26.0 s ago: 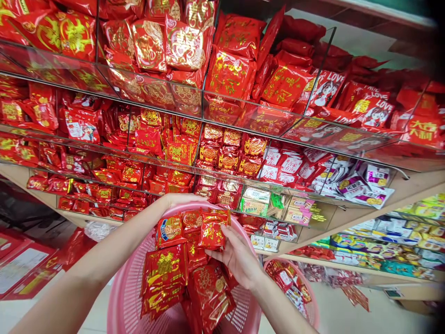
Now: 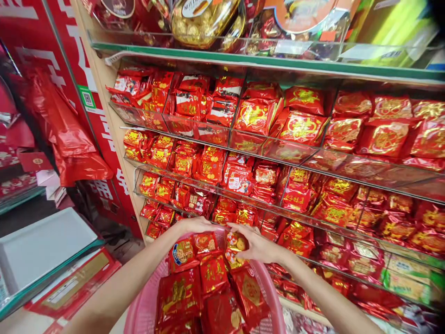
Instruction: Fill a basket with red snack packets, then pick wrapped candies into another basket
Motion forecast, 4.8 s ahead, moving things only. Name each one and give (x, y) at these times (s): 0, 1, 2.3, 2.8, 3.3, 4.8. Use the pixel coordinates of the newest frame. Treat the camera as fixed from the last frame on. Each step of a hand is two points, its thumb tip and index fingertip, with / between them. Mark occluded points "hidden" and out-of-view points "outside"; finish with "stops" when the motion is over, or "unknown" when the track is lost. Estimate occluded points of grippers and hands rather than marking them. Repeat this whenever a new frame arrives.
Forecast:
pink plastic basket: (204, 297) (192, 297) (197, 275) (206, 251) (204, 252) (199, 258)
left hand: (219, 229)/(219, 231) (207, 224)/(204, 232) (208, 225)/(202, 235) (209, 223)/(196, 226) (208, 222)/(196, 228) (205, 222)/(193, 229)
right hand: (238, 258)/(227, 225) (223, 265)/(209, 229) (227, 276)/(210, 233) (205, 169)/(204, 157) (208, 169)/(206, 163) (203, 171)/(203, 162)

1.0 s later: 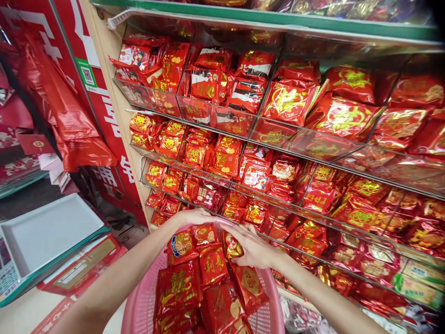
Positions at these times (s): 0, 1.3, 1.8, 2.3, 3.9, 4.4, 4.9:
pink plastic basket: (203, 292) (208, 271) (216, 247) (214, 247) (210, 253) (208, 259) (194, 290)
shiny red and gold snack packets: (225, 160) (225, 160) (225, 160) (218, 154) (217, 155) (217, 159) (230, 261)
left hand: (218, 220)/(213, 226) (219, 221)/(211, 230) (220, 218)/(205, 220) (219, 217)/(205, 222) (215, 217)/(202, 223) (215, 216)/(206, 226) (214, 218)/(212, 225)
right hand: (235, 262)/(221, 225) (242, 275)/(222, 229) (219, 161)/(218, 147) (222, 162)/(220, 154) (217, 163)/(216, 153) (218, 164)/(220, 152) (230, 273)/(231, 248)

